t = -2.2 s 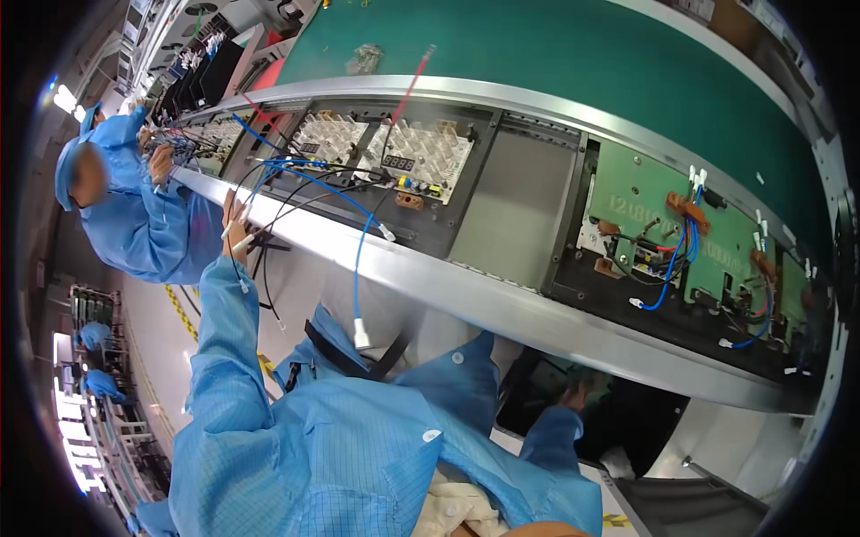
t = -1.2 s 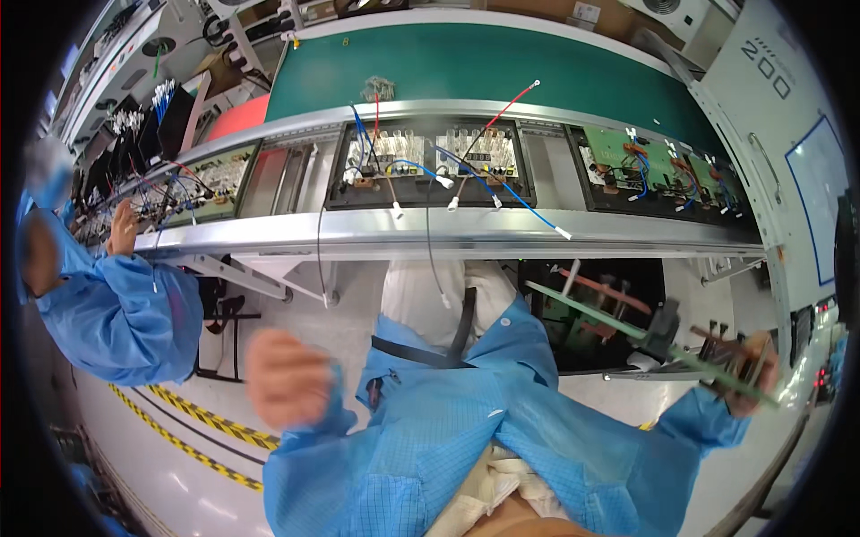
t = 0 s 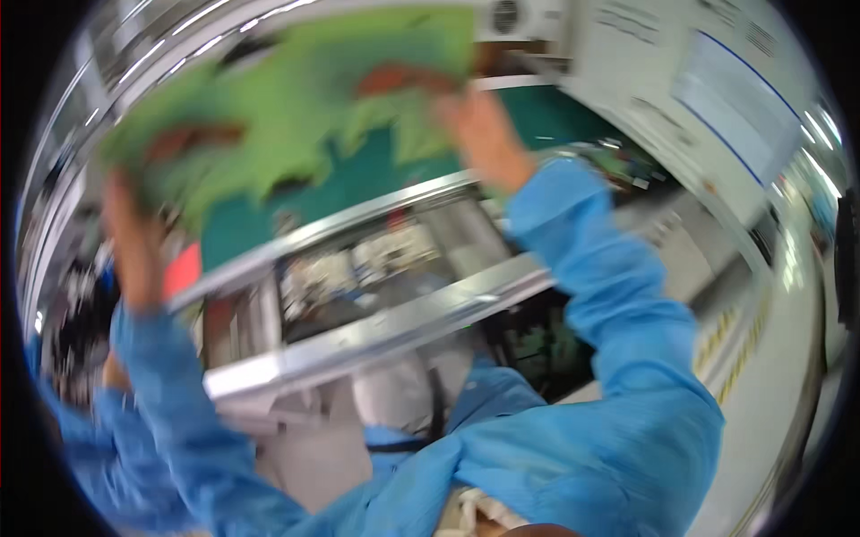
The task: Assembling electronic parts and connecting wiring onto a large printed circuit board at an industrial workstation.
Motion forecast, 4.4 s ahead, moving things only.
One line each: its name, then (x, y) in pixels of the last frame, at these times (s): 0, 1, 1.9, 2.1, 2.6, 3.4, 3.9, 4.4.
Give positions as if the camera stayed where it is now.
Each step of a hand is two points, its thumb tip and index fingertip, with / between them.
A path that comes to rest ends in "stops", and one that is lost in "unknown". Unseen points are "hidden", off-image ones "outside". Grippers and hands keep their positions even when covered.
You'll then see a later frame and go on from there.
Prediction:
green fixture cover plate with brown clamps: (296, 114) (365, 227) (379, 232) (376, 231) (379, 229) (384, 232) stops
left hand: (126, 192)/(141, 176) (282, 229)/(298, 232) (298, 235)/(306, 227) (295, 233)/(303, 226) (297, 236)/(305, 229) (297, 238)/(301, 229) (301, 233)/(304, 224) (305, 239)/(305, 225)
right hand: (426, 105)/(418, 80) (440, 204)/(435, 190) (452, 189)/(450, 179) (449, 185)/(448, 176) (450, 186)/(449, 175) (452, 191)/(451, 176) (455, 193)/(454, 179) (457, 198)/(460, 171)

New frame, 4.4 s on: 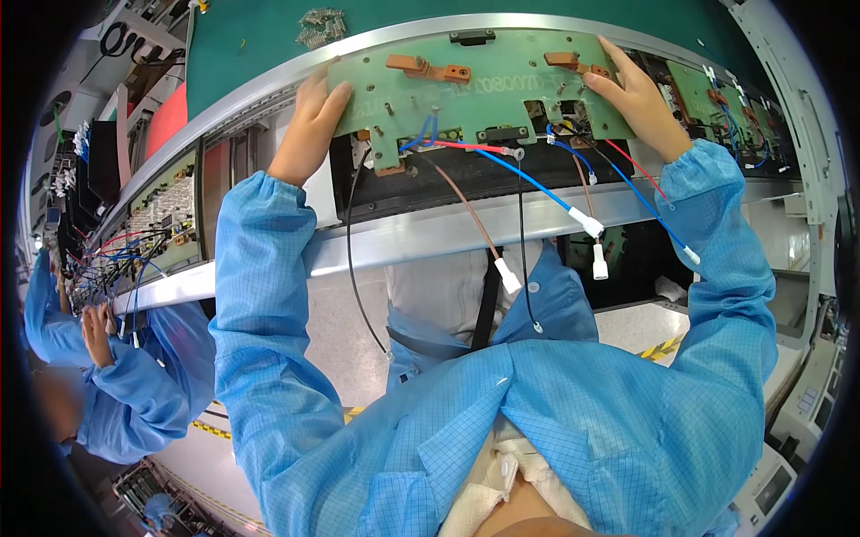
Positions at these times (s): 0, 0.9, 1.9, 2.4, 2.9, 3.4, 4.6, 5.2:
green fixture cover plate with brown clamps: (477, 94) (479, 94) (476, 88) (476, 87) (481, 96) (487, 87) (533, 42) (533, 42)
bundle of colored wires with white connectors: (591, 166) (591, 166) (591, 166) (591, 166) (591, 166) (591, 166) (587, 188) (601, 187)
left hand: (344, 89)/(342, 66) (342, 84)/(337, 47) (356, 98)/(368, 58) (349, 102)/(364, 61) unknown
right hand: (590, 77)/(593, 40) (594, 79)/(599, 38) (598, 93)/(582, 47) (596, 96)/(582, 49) (605, 93)/(587, 46) (593, 70)/(562, 49) (572, 206)/(576, 185) (571, 201)/(583, 146)

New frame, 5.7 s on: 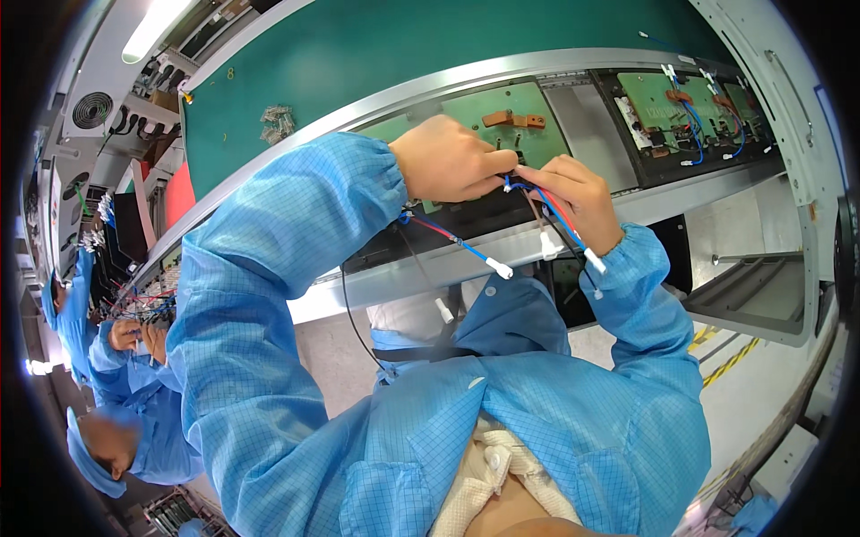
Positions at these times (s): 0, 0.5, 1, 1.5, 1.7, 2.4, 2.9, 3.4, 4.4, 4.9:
bundle of colored wires with white connectors: (535, 195) (535, 161) (543, 149) (566, 153) (567, 145) (546, 111) (546, 126) hidden hidden hidden
left hand: (490, 185)/(491, 166) (509, 172)/(505, 156) (516, 167)/(514, 151) (559, 173)/(562, 135) (582, 160)/(574, 139) (555, 112)/(541, 101) (550, 132)/(514, 109) (540, 204)/(524, 181) (601, 215)/(592, 191) (595, 202)/(585, 180)
right hand: (538, 191)/(525, 168) (529, 172)/(523, 154) (532, 159)/(529, 156) (542, 161)/(539, 166) (538, 162)/(536, 176) (549, 146)/(558, 154) (553, 149)/(556, 158) (539, 149)/(537, 148) (523, 128)/(523, 131) (547, 136)/(549, 139)

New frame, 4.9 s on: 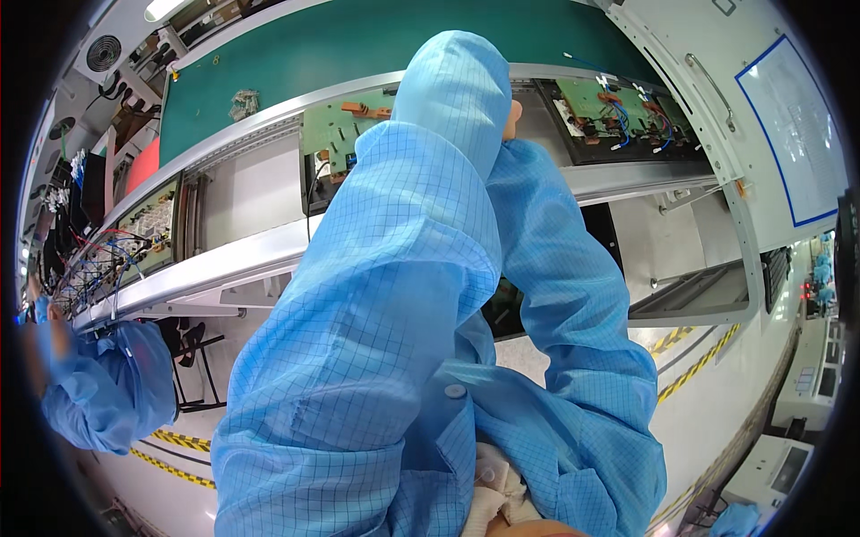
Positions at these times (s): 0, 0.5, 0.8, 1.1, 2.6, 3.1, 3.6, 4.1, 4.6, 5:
bundle of colored wires with white connectors: hidden hidden (491, 112) (501, 97) (506, 98) (506, 92) (523, 97) (529, 93) stops
left hand: (501, 150)/(493, 133) (481, 115)/(475, 102) (487, 95)/(482, 87) (494, 75)/(492, 72) (460, 8)/(474, 11) outside (265, 136)/(279, 131) (267, 159)/(282, 151) (276, 174)/(290, 164) (361, 173)/(372, 146)
right hand: (461, 102)/(465, 109) (469, 107)/(475, 116) (492, 107)/(504, 116) (546, 53)/(538, 63) (521, 46)/(519, 46) (502, 48)/(499, 39) (526, 58)/(519, 52) (532, 124)/(525, 132) (539, 114)/(526, 123) (533, 148)/(537, 123)

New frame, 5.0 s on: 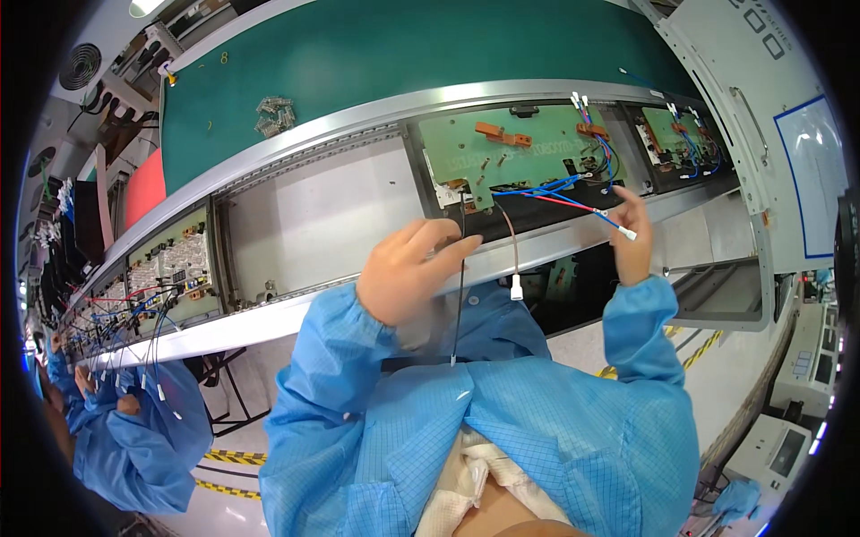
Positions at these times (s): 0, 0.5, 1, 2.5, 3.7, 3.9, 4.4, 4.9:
bundle of colored wires with white connectors: (535, 192) (529, 190) (517, 185) (525, 124) (510, 132) (516, 131) (518, 121) (523, 159)
left hand: (452, 265)/(467, 241) (452, 195)/(462, 187) (461, 186)/(468, 174) (532, 123)/(517, 122) (500, 137)/(462, 131) (518, 124)/(482, 142) (509, 121)/(503, 115) (529, 119)/(525, 117)
right hand: (603, 212)/(608, 185) (514, 222)/(512, 169) (498, 188)/(495, 180) (510, 148)/(517, 161) (510, 168)/(523, 172) (508, 156)/(523, 162) (512, 148)/(520, 151) (569, 117)/(572, 124)

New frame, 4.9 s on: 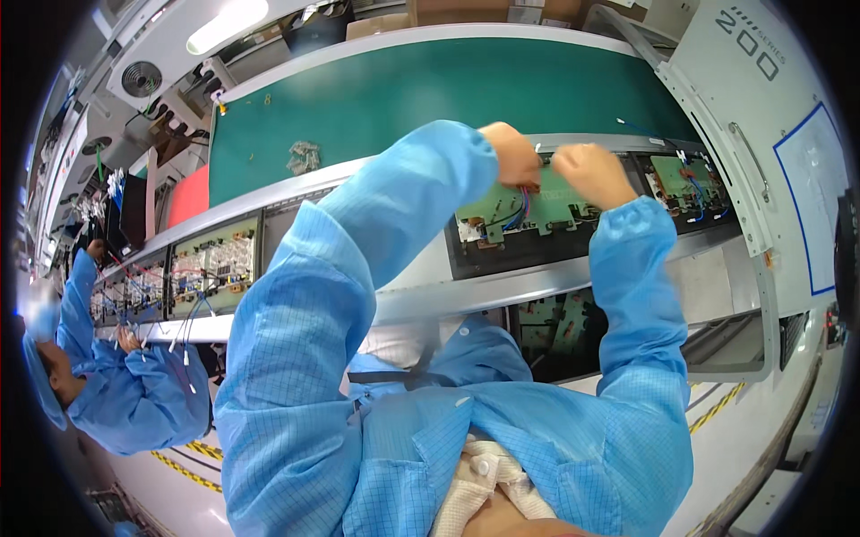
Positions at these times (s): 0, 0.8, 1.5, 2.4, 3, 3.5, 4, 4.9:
left hand: (527, 167)/(525, 166) (511, 149)/(514, 139) (395, 182)/(414, 186) (425, 265)/(433, 253) (446, 282)/(439, 244) (461, 289)/(449, 242) (484, 284)/(479, 240) (438, 374)/(432, 331)
right hand: (561, 163)/(565, 170) (576, 234)/(567, 235) (529, 141)/(535, 138) (569, 236)/(564, 222) (512, 274)/(505, 255) (493, 279)/(490, 261) (496, 291)/(499, 275) (453, 314)/(453, 306)

